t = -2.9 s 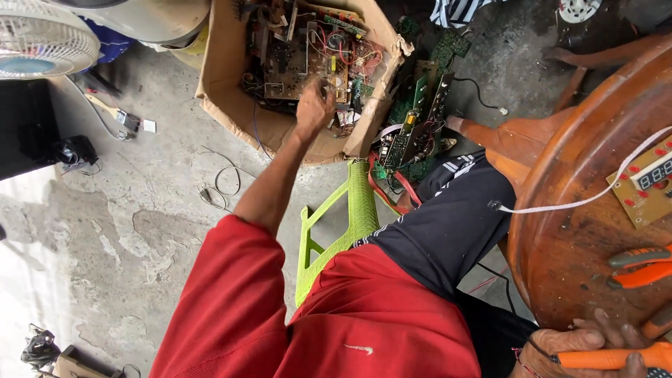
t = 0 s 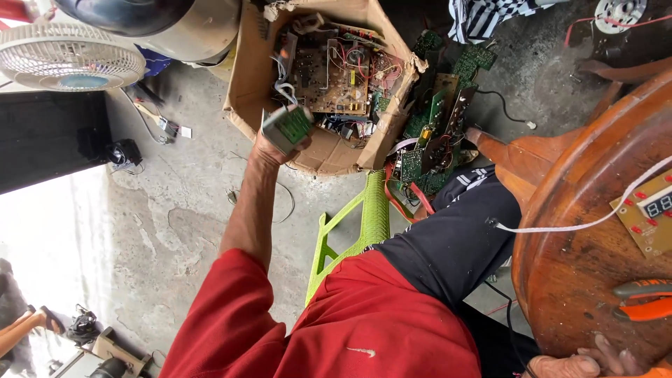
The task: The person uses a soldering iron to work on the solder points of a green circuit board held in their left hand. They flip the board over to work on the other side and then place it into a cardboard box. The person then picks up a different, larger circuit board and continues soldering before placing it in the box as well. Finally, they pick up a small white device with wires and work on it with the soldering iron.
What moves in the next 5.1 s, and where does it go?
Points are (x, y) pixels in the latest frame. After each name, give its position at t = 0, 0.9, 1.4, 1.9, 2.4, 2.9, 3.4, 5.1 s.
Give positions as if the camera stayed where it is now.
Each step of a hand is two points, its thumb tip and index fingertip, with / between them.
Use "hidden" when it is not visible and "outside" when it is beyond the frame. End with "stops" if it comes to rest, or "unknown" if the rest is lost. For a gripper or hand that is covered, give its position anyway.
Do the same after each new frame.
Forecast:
gray AV jack panel with circuit board and wires: (288, 128) (477, 336) outside outside outside outside outside outside
left hand: (288, 107)/(299, 111) (497, 283)/(532, 366) outside outside outside outside (610, 356)/(615, 341) unknown
right hand: (585, 359)/(577, 355) outside outside outside outside outside outside outside

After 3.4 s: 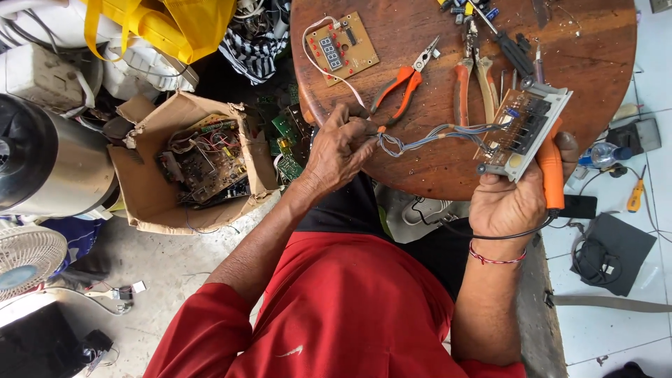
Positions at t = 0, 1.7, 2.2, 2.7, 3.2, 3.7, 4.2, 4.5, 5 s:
orange-handled soldering iron: (547, 147) (564, 144) (608, 171) (563, 191) (576, 181) (564, 181) (562, 180) (549, 179) (542, 180)
gray AV jack panel with circuit board and wires: (524, 132) (522, 147) (540, 160) (502, 167) (482, 160) (470, 155) (462, 144) (447, 124) (437, 112)
right hand: (525, 149)/(560, 137) (529, 162)/(567, 157) (547, 193)/(592, 189) (505, 196)/(537, 203) (520, 192)/(546, 196) (512, 190)/(545, 196) (506, 193)/(539, 196) (498, 191)/(527, 192) (493, 199)/(521, 196)

